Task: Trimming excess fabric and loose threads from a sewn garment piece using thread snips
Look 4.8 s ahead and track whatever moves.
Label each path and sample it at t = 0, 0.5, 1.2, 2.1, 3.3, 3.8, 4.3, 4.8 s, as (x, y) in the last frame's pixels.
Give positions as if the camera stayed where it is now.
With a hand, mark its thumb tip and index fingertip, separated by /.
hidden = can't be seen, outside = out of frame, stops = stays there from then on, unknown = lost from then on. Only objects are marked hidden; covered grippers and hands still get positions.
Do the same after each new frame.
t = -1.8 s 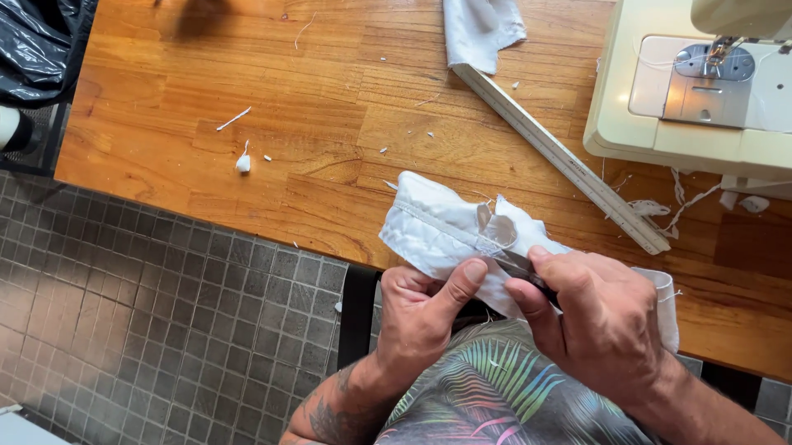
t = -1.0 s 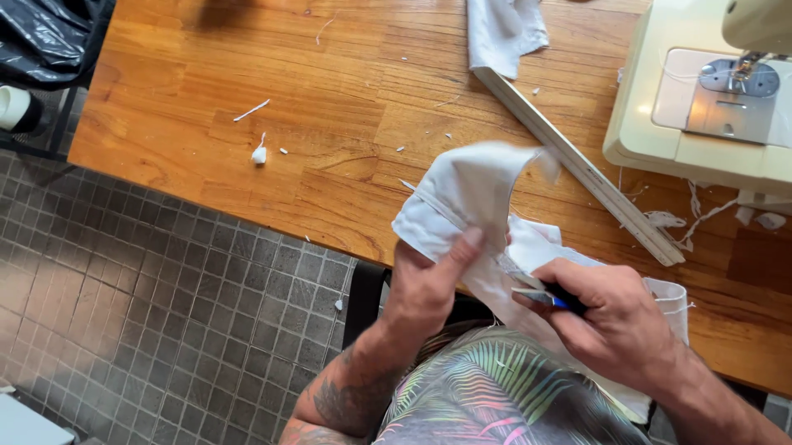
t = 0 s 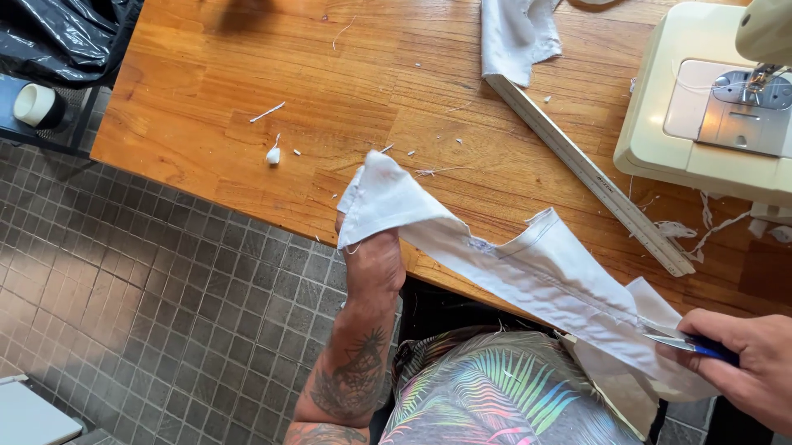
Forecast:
white sewn garment piece with triangular flaps: (526, 272) (533, 281) (538, 286) (510, 281) (558, 295) (544, 290) (521, 278) (516, 281)
blue-handled thread snips: (695, 346) (688, 320) (647, 197) (604, 256) (606, 230) (580, 255) (561, 273) (554, 281)
left hand: (411, 195)/(394, 173) (429, 220)/(427, 194) (475, 252)/(463, 238) (451, 236)/(447, 222) (523, 294)/(525, 275) (526, 296)/(534, 256) (499, 251)/(500, 211) (501, 251)/(512, 222)
right hand: (662, 349)/(681, 362) (653, 323)/(654, 307) (596, 167)/(597, 181) (569, 253)/(584, 241) (563, 218)/(562, 238) (537, 250)/(539, 244) (528, 270)/(524, 247) (535, 269)/(527, 253)

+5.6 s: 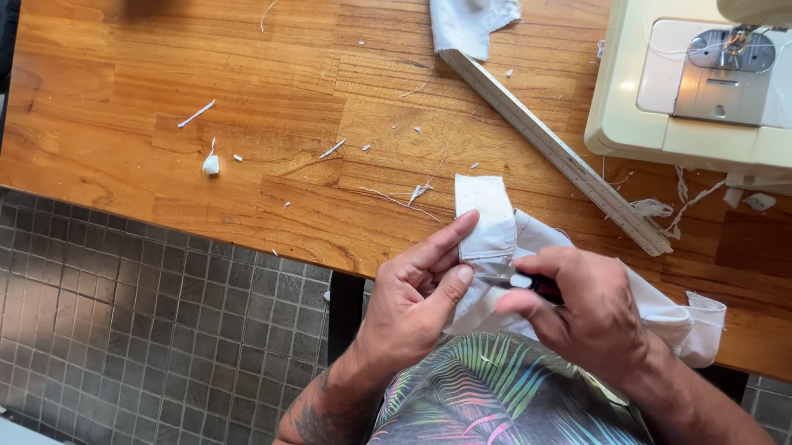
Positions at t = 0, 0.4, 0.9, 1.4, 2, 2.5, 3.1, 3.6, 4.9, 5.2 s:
white sewn garment piece with triangular flaps: (485, 284) (487, 287) (498, 255) (520, 285) (559, 297) (539, 296) (538, 297) (538, 296) (532, 297) (529, 297)
blue-handled thread snips: (530, 283) (523, 277) (518, 281) (575, 261) (616, 264) (601, 271) (597, 266) (600, 264) (598, 265) (593, 267)
left hand: (473, 276)/(475, 217) (477, 281)/(478, 220) (484, 282)/(488, 219) (493, 285)/(468, 198) (535, 279)/(534, 268) (523, 245)/(523, 252) (521, 253)/(513, 263) (518, 263)/(505, 272) (463, 243)/(460, 256) (409, 206)/(409, 201)
right hand: (504, 311)/(527, 263) (503, 291)/(533, 270) (496, 297)/(526, 276) (523, 273)/(564, 243) (576, 259)/(582, 274) (561, 267)/(564, 272) (559, 263)/(564, 272) (559, 261)/(560, 258) (561, 260)/(563, 266) (556, 263)/(557, 268)

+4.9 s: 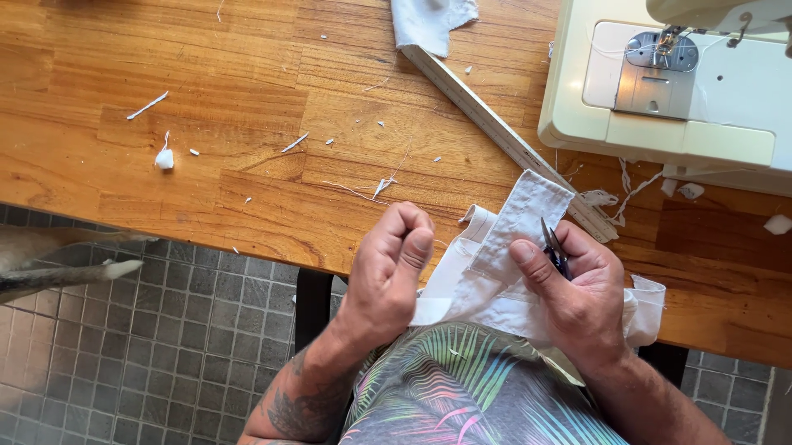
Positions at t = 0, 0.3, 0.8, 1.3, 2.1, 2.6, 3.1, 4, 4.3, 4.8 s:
white sewn garment piece with triangular flaps: (495, 284) (492, 285) (497, 291) (490, 291) (477, 299) (484, 294) (503, 285) (477, 290) (474, 289) (491, 282)
blue-handled thread snips: (554, 251) (550, 253) (555, 250) (557, 250) (517, 271) (520, 257) (563, 230) (515, 287) (511, 282) (543, 259)
left hand: (427, 232)/(425, 246) (373, 197)/(373, 192) (486, 260)/(475, 262) (474, 250)/(473, 254) (470, 250)/(468, 259) (472, 255)/(473, 258) (496, 287)/(491, 285) (469, 268)/(479, 251) (471, 269)/(476, 251) (471, 282)/(474, 248)
right hand: (521, 247)/(522, 254) (516, 251)/(518, 256) (513, 244)/(515, 248) (526, 237)/(524, 252) (506, 284)/(513, 269) (513, 265)/(517, 266) (529, 217)/(530, 241) (505, 304)/(510, 285) (511, 298)/(507, 284) (512, 258)/(517, 271)

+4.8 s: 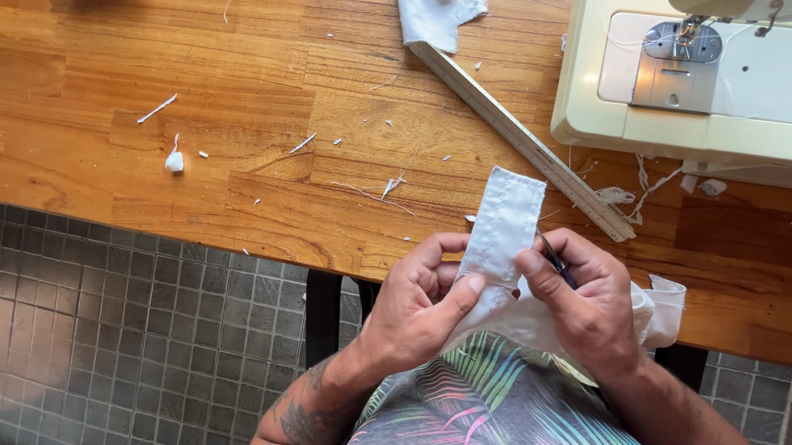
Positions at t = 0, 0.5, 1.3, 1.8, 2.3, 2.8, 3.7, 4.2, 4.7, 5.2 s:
white sewn garment piece with triangular flaps: (501, 284) (513, 285) (512, 292) (517, 296) (486, 299) (452, 277) (412, 256) (383, 258) (415, 251) (441, 228)
blue-handled thread snips: (556, 261) (579, 261) (607, 261) (625, 264) (659, 280) (641, 275) (655, 318) (540, 371) (594, 306) (645, 280)
left hand: (481, 284)/(484, 249) (479, 276)/(494, 266) (453, 252)/(456, 253) (461, 266)/(458, 264) (369, 279)/(368, 285) (355, 203)/(357, 204) (382, 215)/(358, 175) (334, 325)/(367, 293) (409, 439)/(438, 400) (410, 383)/(392, 368)
right hand: (523, 259)/(528, 273) (544, 251)/(546, 242) (587, 269)/(592, 285) (600, 273)/(601, 294) (630, 281)/(626, 303) (614, 268)/(605, 291) (612, 314)/(623, 312) (512, 423)/(504, 367) (601, 313)/(546, 322) (578, 280)/(620, 288)

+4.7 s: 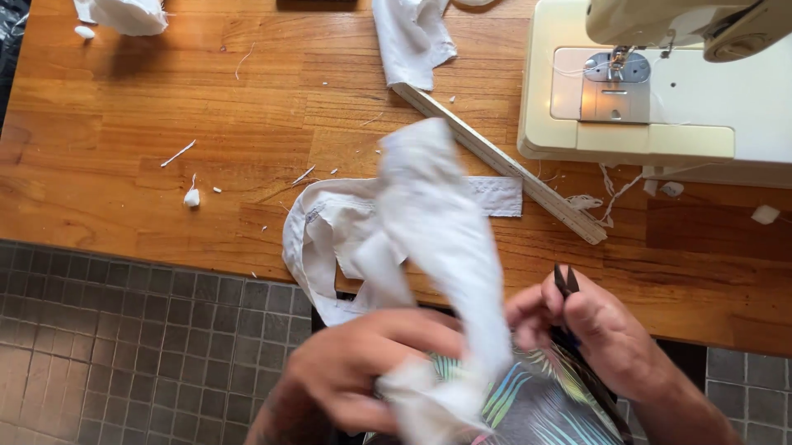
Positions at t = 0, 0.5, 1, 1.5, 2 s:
white sewn garment piece with triangular flaps: (396, 253) (428, 241) (395, 251) (402, 251) (436, 266)
blue-handled thread snips: (567, 299) (618, 276) (565, 323) (632, 262) (602, 273)
left hand: (396, 421)/(423, 388) (406, 389)/(388, 376) (495, 313)/(485, 238) (475, 276)/(464, 214) (452, 258)/(451, 257)
right hand: (569, 302)/(529, 320) (557, 281)/(596, 286) (532, 338)/(559, 335) (564, 270)/(615, 267) (545, 278)/(593, 270)

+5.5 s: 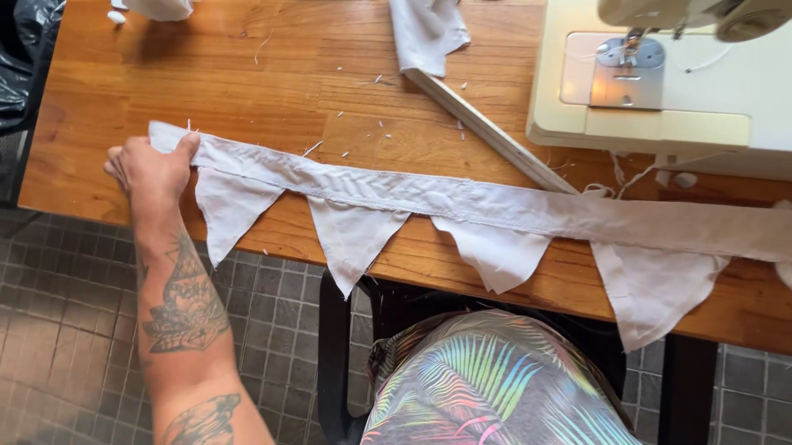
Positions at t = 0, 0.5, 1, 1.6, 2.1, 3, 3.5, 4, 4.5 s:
white sewn garment piece with triangular flaps: (476, 210) (482, 214) (502, 219) (510, 225) (514, 227) (513, 231) (514, 231) (507, 230) (505, 233)
blue-handled thread snips: hidden hidden hidden (603, 271) (631, 259) (613, 271) (634, 222) (621, 230) (727, 271)
left hand: (198, 135)/(158, 153) (185, 153)/(146, 134) (420, 181)/(411, 187) (477, 201)/(482, 173) (487, 199)/(482, 200) (495, 240)/(500, 238) (514, 206)/(504, 190) (478, 196)/(480, 189) (467, 200)/(471, 194)

